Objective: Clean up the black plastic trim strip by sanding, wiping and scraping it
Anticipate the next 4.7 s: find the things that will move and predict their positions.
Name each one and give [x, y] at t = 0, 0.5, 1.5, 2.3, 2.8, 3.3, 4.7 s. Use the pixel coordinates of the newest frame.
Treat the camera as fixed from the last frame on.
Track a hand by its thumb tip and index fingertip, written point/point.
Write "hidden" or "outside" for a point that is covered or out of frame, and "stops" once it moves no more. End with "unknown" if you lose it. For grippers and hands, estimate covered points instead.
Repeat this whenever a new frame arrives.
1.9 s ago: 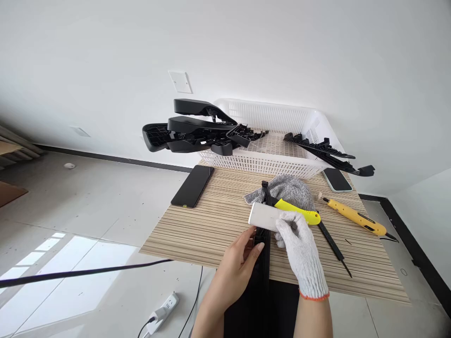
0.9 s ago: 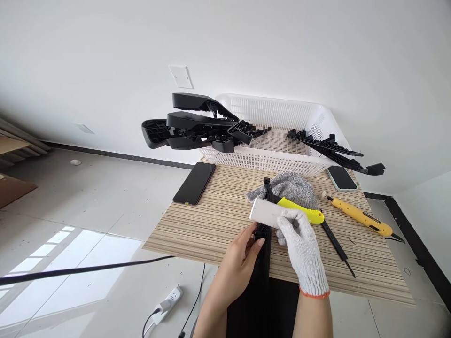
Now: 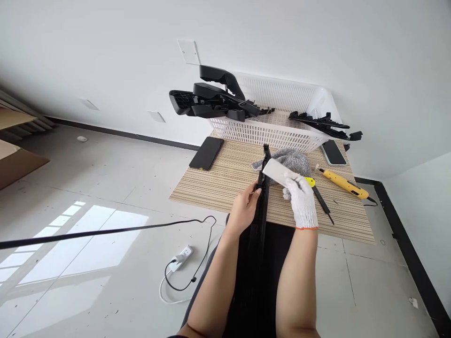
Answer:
white and grey-green sanding block: [280, 174] [276, 174] [271, 176] [285, 164] [281, 163] [287, 162] [277, 178]
right hand: [287, 180]/[284, 177] [286, 175]/[287, 186] [283, 174]/[282, 176] [291, 172]/[293, 167] [286, 174]/[289, 170] [288, 172]/[293, 163] [280, 186]/[280, 193]

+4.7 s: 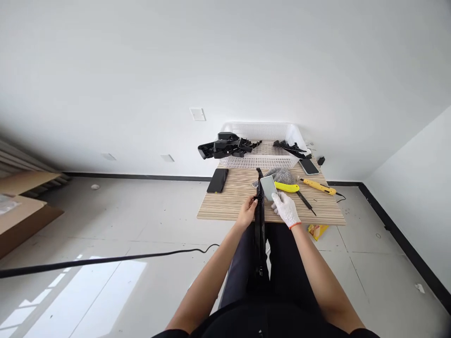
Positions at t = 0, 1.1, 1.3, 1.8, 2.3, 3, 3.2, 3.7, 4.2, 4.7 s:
white and grey-green sanding block: [269, 188] [273, 195] [272, 195] [273, 196] [273, 195] [271, 198] [271, 196] [270, 192] stops
right hand: [272, 193]/[273, 198] [278, 197]/[279, 202] [277, 197]/[279, 202] [279, 200]/[279, 191] [279, 199]/[279, 194] [277, 202]/[276, 199] [276, 200]/[277, 197] [275, 195]/[275, 192] [275, 194]/[275, 193] [278, 194]/[283, 183]

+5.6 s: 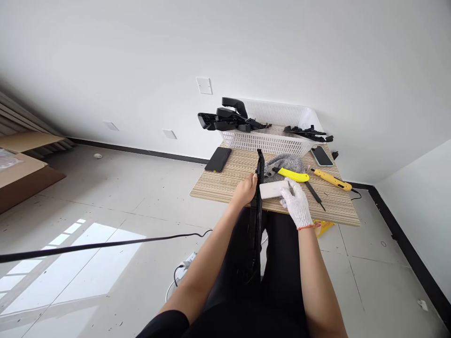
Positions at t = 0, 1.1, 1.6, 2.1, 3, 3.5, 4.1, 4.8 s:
white and grey-green sanding block: [273, 190] [278, 182] [273, 185] [274, 184] [273, 176] [274, 189] [284, 191] [284, 180]
right hand: [283, 187]/[285, 180] [287, 180]/[287, 178] [283, 184]/[281, 182] [282, 180]/[279, 181] [273, 174]/[279, 173] [274, 186]/[281, 188] [283, 189]/[289, 191] [285, 178]/[289, 181]

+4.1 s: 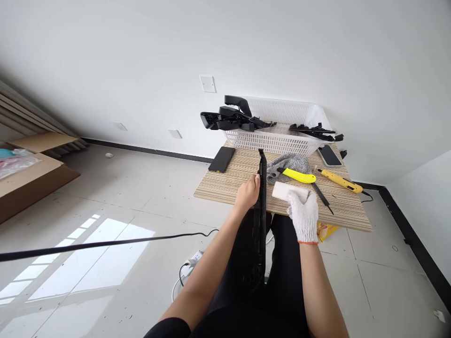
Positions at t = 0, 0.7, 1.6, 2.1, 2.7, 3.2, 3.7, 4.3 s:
long black plastic trim strip: [261, 210] [261, 209] [260, 211] [259, 231] [263, 223] [263, 216] [254, 198] [253, 203]
white and grey-green sanding block: [289, 192] [289, 181] [274, 172] [275, 170] [275, 171] [275, 172] [281, 167] [246, 179]
left hand: [258, 177]/[258, 183] [259, 177]/[259, 184] [260, 177]/[259, 183] [270, 210]/[285, 196] [265, 211]/[266, 204] [257, 212]/[273, 220] [246, 215]/[254, 227] [254, 223]/[257, 220]
right hand: [288, 191]/[294, 192] [290, 179]/[294, 181] [261, 199]/[266, 184] [263, 196]/[269, 183] [264, 196]/[269, 184] [264, 193]/[273, 183] [267, 187]/[279, 173] unknown

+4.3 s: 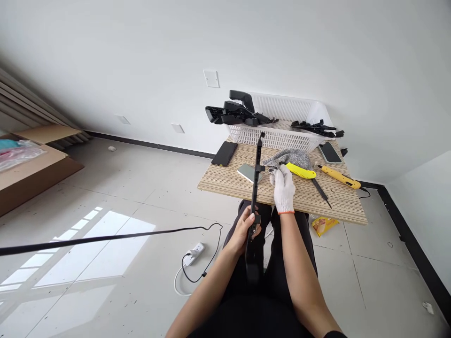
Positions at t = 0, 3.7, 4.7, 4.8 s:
long black plastic trim strip: [255, 195] [355, 190] stops
left hand: [256, 214]/[258, 212] [334, 177]/[325, 190] [332, 187]/[329, 183] unknown

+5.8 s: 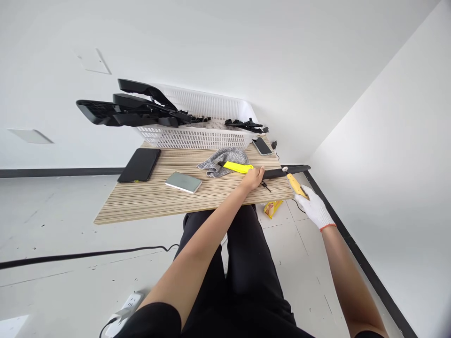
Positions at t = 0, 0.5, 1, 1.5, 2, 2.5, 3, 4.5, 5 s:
long black plastic trim strip: [280, 172] [281, 170] [280, 171] [280, 171] [280, 171] [280, 171] [280, 171] [312, 146] [276, 137]
yellow corded rotary tool: [297, 187] [287, 190] [287, 190] [287, 191] [287, 191] [287, 190] [288, 188] [312, 174] [274, 174]
right hand: [298, 196]/[301, 186] [289, 198]/[292, 187] unknown

